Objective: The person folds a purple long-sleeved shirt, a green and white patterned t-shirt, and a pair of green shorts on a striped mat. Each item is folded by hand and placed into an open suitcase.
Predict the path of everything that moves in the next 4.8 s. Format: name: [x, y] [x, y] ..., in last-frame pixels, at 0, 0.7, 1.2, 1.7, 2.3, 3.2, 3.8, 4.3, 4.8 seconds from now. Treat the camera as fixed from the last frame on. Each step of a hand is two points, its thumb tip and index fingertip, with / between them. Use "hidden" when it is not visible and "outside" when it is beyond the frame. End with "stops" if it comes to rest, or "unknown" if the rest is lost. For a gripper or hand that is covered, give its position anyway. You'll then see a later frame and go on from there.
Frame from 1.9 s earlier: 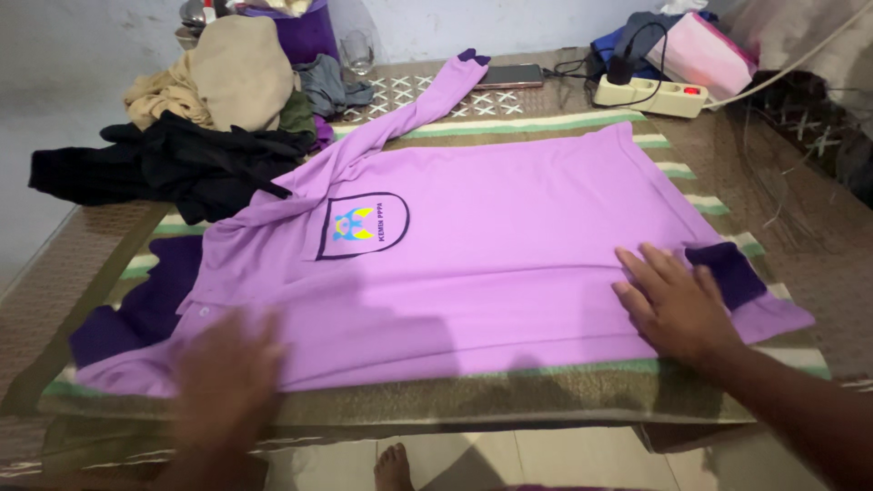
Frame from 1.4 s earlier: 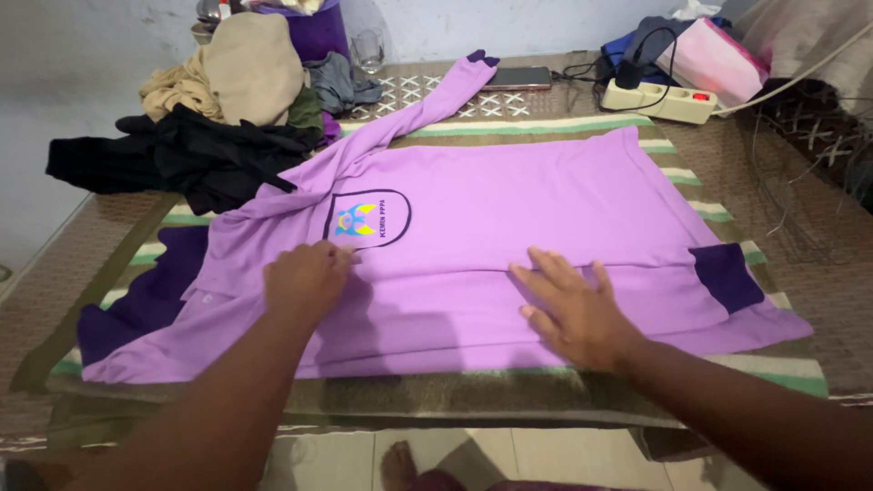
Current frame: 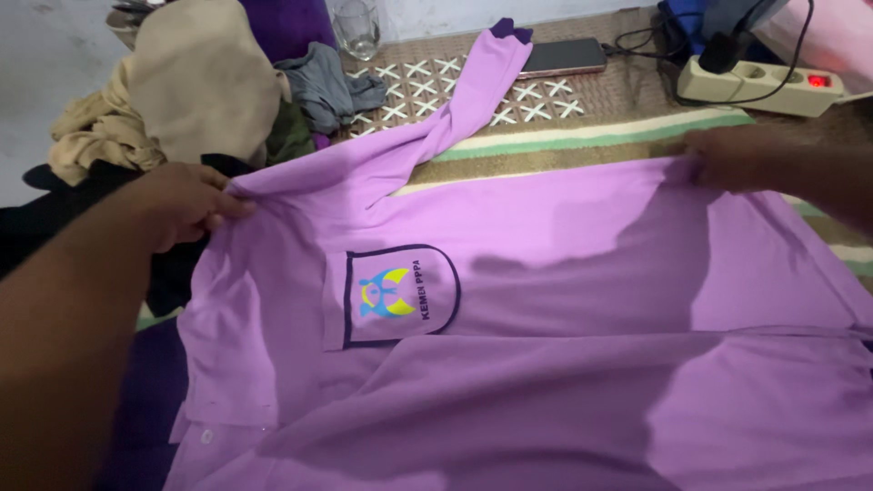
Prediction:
purple long-sleeved shirt: [498, 321] [499, 374] [499, 398] [466, 422] [399, 360] outside hidden hidden hidden
left hand: [251, 211]/[246, 201] [83, 291]/[106, 302] [55, 372]/[89, 368] [251, 356]/[258, 316] [351, 348]/[367, 302] unknown
right hand: [695, 184]/[677, 162] outside outside [616, 325]/[589, 305] [407, 114]/[432, 129] unknown

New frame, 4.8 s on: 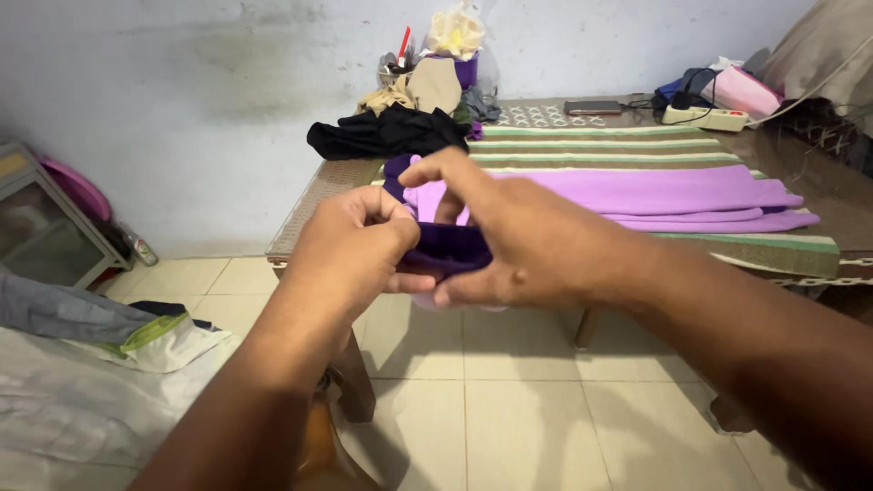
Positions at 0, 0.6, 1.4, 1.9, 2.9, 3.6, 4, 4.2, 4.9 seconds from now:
purple long-sleeved shirt: [587, 202] [532, 230] [623, 174] [597, 194] [559, 184] [543, 172] [542, 169] [544, 174] [563, 189]
left hand: [413, 228]/[417, 233] [506, 186]/[554, 231] [556, 191]/[557, 204] [511, 178]/[497, 181] [412, 174]/[403, 179] [459, 176]/[439, 187] [447, 167]/[438, 183] [436, 178]/[422, 179] [551, 185]/[545, 158]
right hand: [452, 287]/[447, 240] [522, 252]/[524, 265] [823, 108]/[810, 118] [770, 166]/[772, 181] [509, 190]/[498, 173] [491, 195]/[490, 180] [489, 191]/[484, 182] [489, 205]/[480, 198] [690, 158]/[709, 152]

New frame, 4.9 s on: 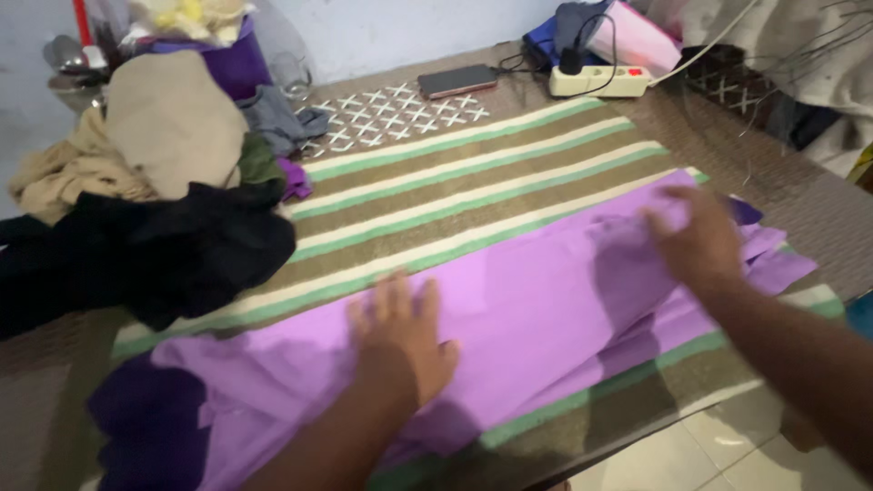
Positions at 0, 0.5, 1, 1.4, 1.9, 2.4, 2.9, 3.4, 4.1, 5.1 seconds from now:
purple long-sleeved shirt: [477, 327] [492, 328] [514, 323] [514, 330] [497, 358] [411, 390] [488, 343] [573, 280] [627, 282] [629, 289]
left hand: [458, 340]/[430, 273] [649, 346]/[625, 270] [580, 293]/[551, 250] [387, 337]/[348, 312] outside [146, 485]/[166, 443] [307, 359]/[318, 325] [538, 285]/[511, 234] [644, 313]/[625, 264] [529, 311]/[536, 275]
right hand: [644, 221]/[662, 200] [735, 236]/[746, 222] [656, 256]/[644, 220] [650, 238]/[642, 201] [363, 344]/[349, 318] [167, 375]/[209, 390] [348, 293]/[323, 332] [648, 173]/[620, 191] [779, 184]/[759, 218] [651, 251]/[634, 238]

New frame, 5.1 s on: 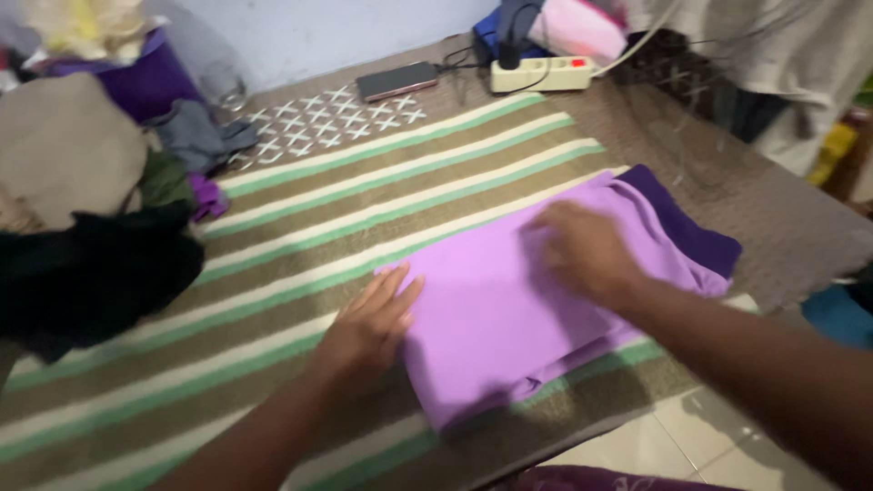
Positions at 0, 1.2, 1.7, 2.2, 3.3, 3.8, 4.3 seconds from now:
purple long-sleeved shirt: [546, 286] [548, 298] [560, 279] [566, 278] [558, 281] [572, 257] [590, 243]
left hand: [408, 318]/[419, 279] [398, 349]/[428, 319] [469, 301]/[480, 269] [437, 334]/[484, 298] [502, 288]/[502, 261] [524, 310]/[558, 252] [603, 234]/[615, 196]
right hand: [551, 248]/[536, 234] [478, 393]/[483, 365] [452, 395]/[476, 316] [495, 375]/[503, 323] [507, 352]/[554, 313] [529, 335]/[574, 267] [605, 249]/[610, 223]

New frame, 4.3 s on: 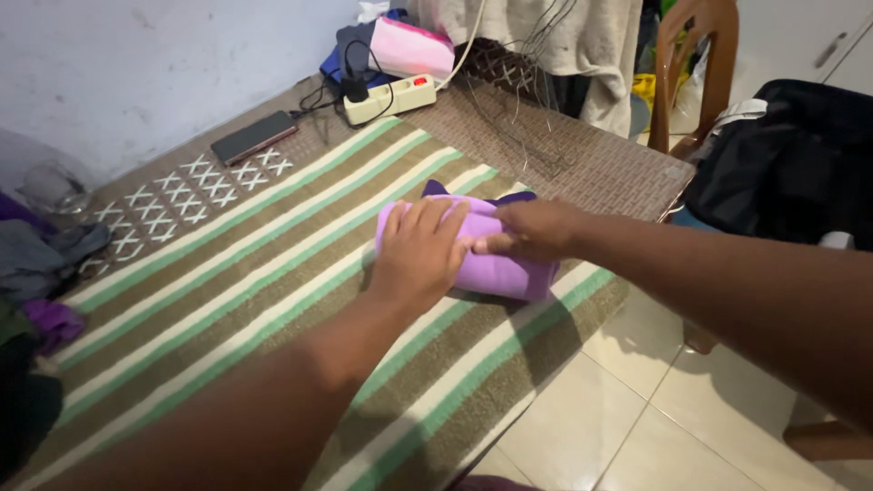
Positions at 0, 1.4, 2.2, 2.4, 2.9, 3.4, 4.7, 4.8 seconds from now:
purple long-sleeved shirt: [471, 245] [570, 200] outside outside [826, 212] [802, 223] [855, 169] [855, 169]
left hand: [467, 243]/[464, 205] [518, 143]/[574, 164] outside/[872, 181] outside [830, 202]/[823, 219] [775, 255]/[747, 217] [791, 121]/[790, 129] [731, 114]/[724, 115]
right hand: [477, 254]/[476, 226] [629, 145]/[565, 195] outside outside [852, 184]/[814, 206] [806, 235]/[842, 236] [800, 109]/[779, 98] [749, 94]/[726, 87]

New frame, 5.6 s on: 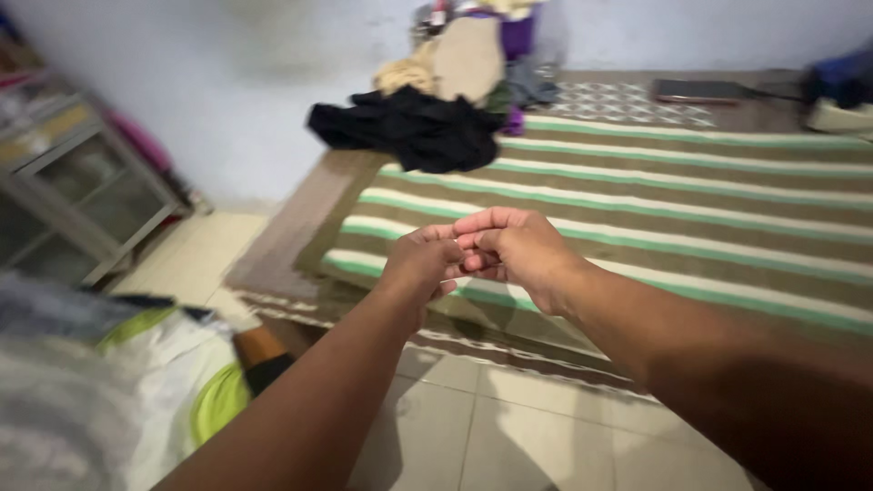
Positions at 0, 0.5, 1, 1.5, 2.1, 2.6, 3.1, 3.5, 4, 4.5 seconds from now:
white and green patterned t-shirt: [102, 409] [102, 409] [102, 409] [102, 409] outside outside outside outside [386, 287] [665, 269]
thin wire hanger: hidden hidden hidden hidden [193, 369] outside [87, 220] [273, 179] [616, 197] outside
left hand: [461, 250]/[466, 240] [260, 339]/[275, 324] [120, 449]/[143, 438] [130, 431]/[152, 426] [106, 407]/[121, 388] outside outside outside unknown
right hand: [480, 238]/[461, 232] [288, 293]/[274, 295] [224, 404]/[229, 412] [278, 395]/[281, 401] [190, 347]/[188, 352] outside [65, 160]/[52, 157] [278, 137]/[270, 139] [649, 128]/[597, 142] outside

